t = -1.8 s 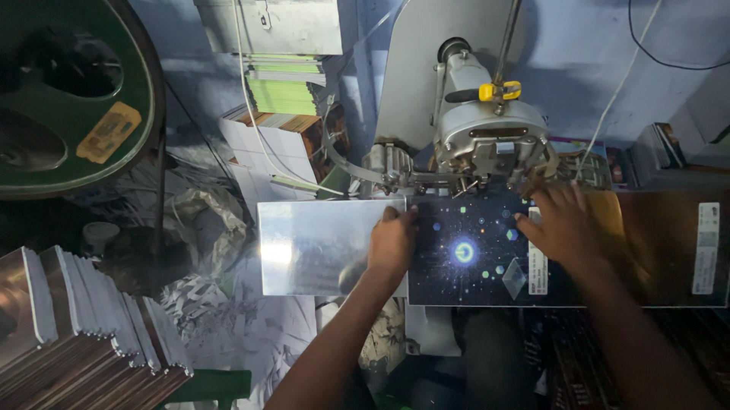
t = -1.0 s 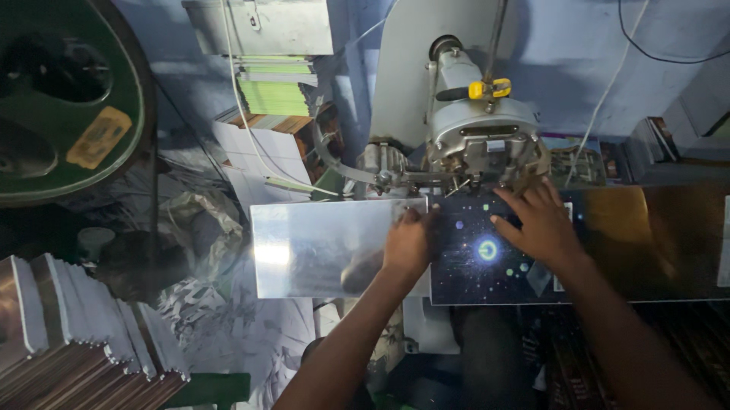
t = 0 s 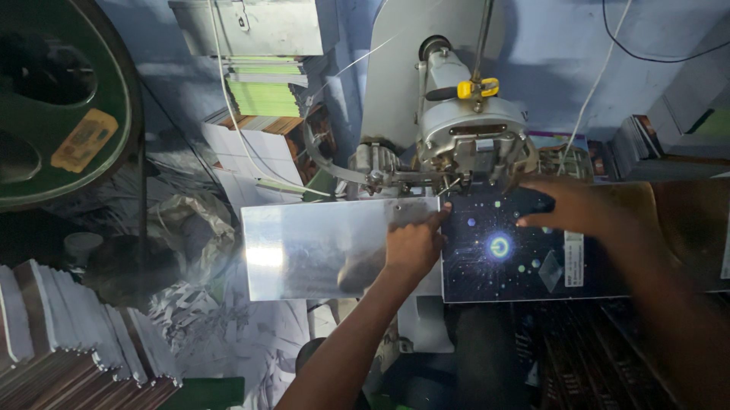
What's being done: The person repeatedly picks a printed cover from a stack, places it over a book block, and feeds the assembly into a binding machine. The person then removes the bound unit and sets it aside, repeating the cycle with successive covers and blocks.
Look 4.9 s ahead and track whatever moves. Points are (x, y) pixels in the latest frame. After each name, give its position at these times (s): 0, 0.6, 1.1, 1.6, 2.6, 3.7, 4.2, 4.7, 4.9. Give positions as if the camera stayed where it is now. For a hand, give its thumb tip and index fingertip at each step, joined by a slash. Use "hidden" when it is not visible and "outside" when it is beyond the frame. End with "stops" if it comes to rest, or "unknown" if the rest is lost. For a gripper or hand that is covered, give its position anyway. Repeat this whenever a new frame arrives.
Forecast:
long notebook with blue and brown printed cover: (602, 241) (641, 231) (718, 233) outside outside outside stops
left hand: (442, 238)/(448, 207) (444, 241)/(447, 206) (444, 246)/(444, 209) (447, 249)/(449, 210) (455, 250)/(455, 210) (412, 225)/(417, 226) (371, 228)/(366, 217) (323, 235)/(314, 216) (290, 241)/(279, 219)
right hand: (524, 226)/(523, 188) (592, 222)/(580, 185) (686, 217)/(689, 199) outside (728, 276)/outside (494, 232)/(491, 210) (392, 241)/(378, 220) (336, 225)/(331, 192) (332, 222)/(332, 195)

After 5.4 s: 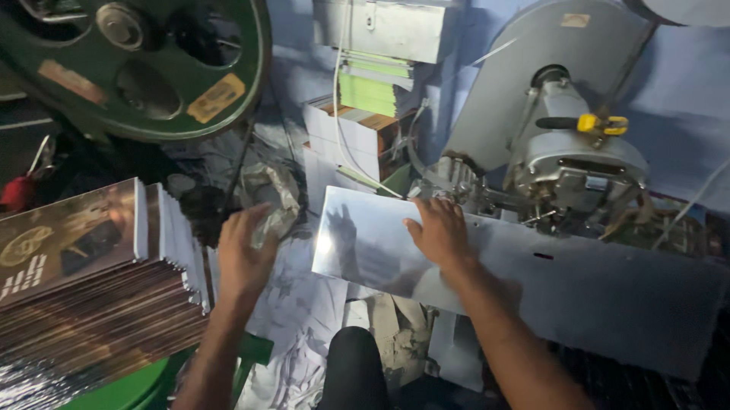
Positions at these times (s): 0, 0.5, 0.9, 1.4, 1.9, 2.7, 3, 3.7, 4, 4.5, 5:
long notebook with blue and brown printed cover: (29, 251) (29, 251) outside outside outside outside outside outside (39, 245) (101, 238) (110, 233)
left hand: (272, 233)/(265, 208) (167, 258)/(119, 221) (145, 268)/(107, 249) (136, 276)/(112, 253) (114, 275)/(110, 251) (82, 253)/(89, 253) (107, 254)/(101, 246) (237, 272)/(230, 259) (216, 215)/(215, 202) (229, 197)/(218, 184) (243, 203)/(234, 191)
right hand: (405, 222)/(414, 199) (405, 225)/(413, 201) (404, 228)/(414, 203) (404, 228)/(414, 204) (403, 228)/(413, 204) (404, 228)/(415, 203) (366, 231)/(369, 208) (254, 236)/(251, 227) (278, 238)/(273, 224) (304, 236)/(306, 221) (307, 254)/(298, 249)

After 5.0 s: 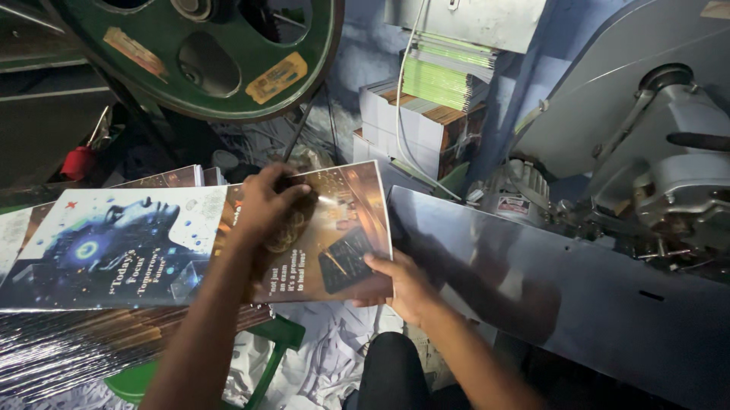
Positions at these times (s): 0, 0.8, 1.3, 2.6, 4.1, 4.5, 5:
long notebook with blue and brown printed cover: (214, 244) (322, 252) (337, 251) (362, 235) (355, 210) (381, 232) (416, 249)
left hand: (305, 190)/(296, 176) (291, 188)/(263, 189) (220, 166)/(196, 168) (176, 150)/(176, 133) (229, 114)/(229, 101) (274, 150)/(278, 139) (311, 167)/(313, 155)
right hand: (372, 254)/(360, 246) (488, 295)/(474, 283) (509, 302)/(494, 293) (564, 302)/(558, 334) (518, 248)/(503, 248) (542, 250)/(534, 257) (581, 259)/(581, 283)

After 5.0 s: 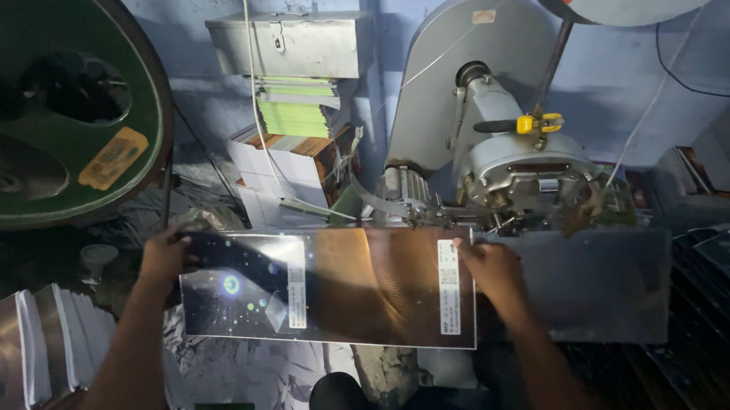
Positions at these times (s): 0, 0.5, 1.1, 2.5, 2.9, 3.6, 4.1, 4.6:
long notebook with blue and brown printed cover: (319, 286) (354, 282) (371, 284) (381, 286) (397, 285) (436, 283) (444, 283) (460, 284)
left hand: (190, 241)/(189, 227) (216, 236)/(213, 225) (222, 235)/(224, 231) (232, 237)/(233, 228) (249, 235)/(249, 226) (284, 233)/(285, 225) (291, 234)/(290, 225) (304, 236)/(295, 230)
right hand: (456, 244)/(467, 263) (495, 240)/(506, 264) (515, 244)/(534, 261) (528, 250)/(535, 227) (545, 251)/(552, 229) (584, 248)/(588, 224) (581, 247)/(593, 222) (522, 249)/(530, 225)

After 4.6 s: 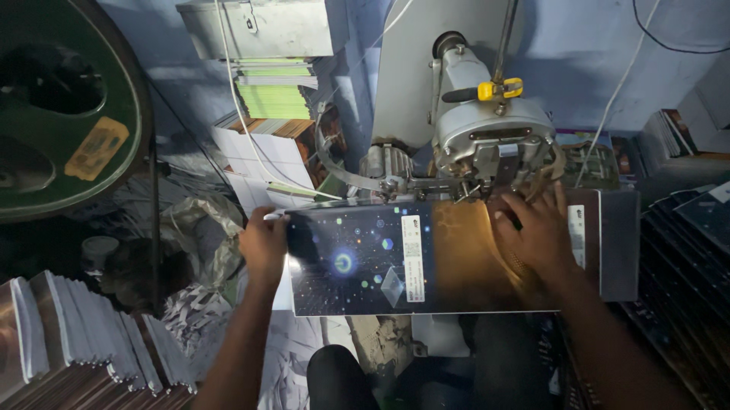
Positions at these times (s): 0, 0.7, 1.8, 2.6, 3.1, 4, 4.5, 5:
long notebook with blue and brown printed cover: (437, 255) (465, 256) (500, 253) (512, 254) (537, 253) (565, 251) (577, 249) (598, 247)
left hand: (284, 216)/(275, 211) (310, 216)/(305, 217) (342, 231)/(344, 218) (354, 227)/(357, 224) (376, 228)/(379, 224) (400, 225)/(404, 219) (408, 230)/(414, 215) (431, 241)/(435, 215)
right hand: (497, 217)/(504, 194) (528, 215)/(537, 196) (500, 215)/(510, 192) (509, 214)/(519, 189) (491, 217)/(501, 194) (516, 214)/(527, 191) (501, 216)/(508, 191) (491, 219)/(501, 192)

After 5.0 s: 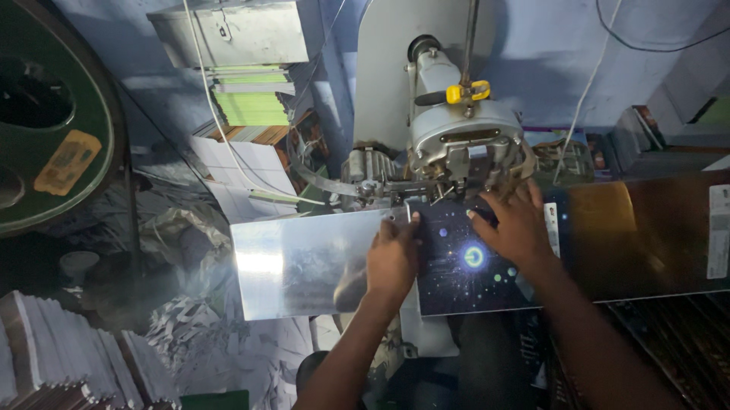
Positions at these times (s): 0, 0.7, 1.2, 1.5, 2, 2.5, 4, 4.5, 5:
long notebook with blue and brown printed cover: (574, 243) (596, 240) (607, 234) (613, 237) (634, 245) (719, 250) outside outside outside
left hand: (414, 243)/(417, 218) (430, 255)/(433, 221) (429, 256)/(430, 223) (430, 259)/(431, 224) (432, 260)/(429, 223) (433, 259)/(432, 224) (439, 260)/(437, 225) (438, 259)/(436, 224) (433, 262)/(431, 222)
right hand: (471, 219)/(480, 192) (492, 215)/(502, 190) (526, 224)/(520, 188) (585, 232)/(561, 189) (613, 230)/(594, 189) (702, 233)/(699, 204) outside (637, 239)/(641, 209) (536, 248)/(536, 218)

